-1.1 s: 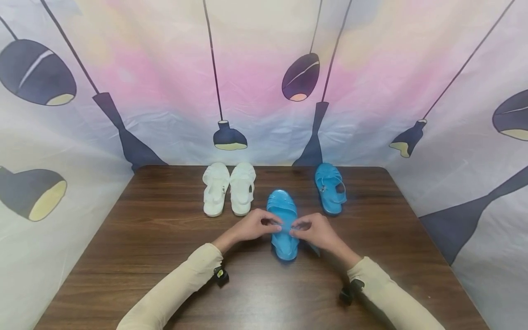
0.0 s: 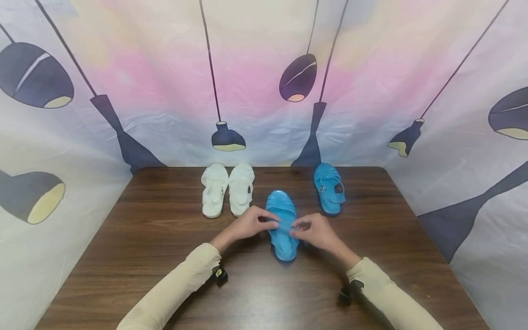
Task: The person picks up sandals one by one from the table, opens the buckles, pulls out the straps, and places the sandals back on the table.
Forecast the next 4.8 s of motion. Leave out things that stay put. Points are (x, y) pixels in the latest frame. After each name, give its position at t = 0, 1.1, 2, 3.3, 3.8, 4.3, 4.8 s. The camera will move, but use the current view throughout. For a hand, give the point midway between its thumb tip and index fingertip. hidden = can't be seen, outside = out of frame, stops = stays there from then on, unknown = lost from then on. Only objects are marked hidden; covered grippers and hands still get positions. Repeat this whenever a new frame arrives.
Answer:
left hand: (273, 225) (274, 230) (278, 231) (280, 228) (283, 227) (277, 224) (283, 213)

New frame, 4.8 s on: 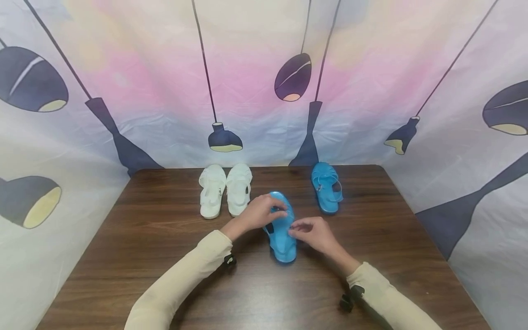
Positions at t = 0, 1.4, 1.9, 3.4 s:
blue sandal: (282, 227) (280, 227) (281, 227) (291, 204)
left hand: (281, 213) (264, 231) (270, 237) (282, 214)
right hand: (284, 230) (284, 235) (282, 236) (292, 213)

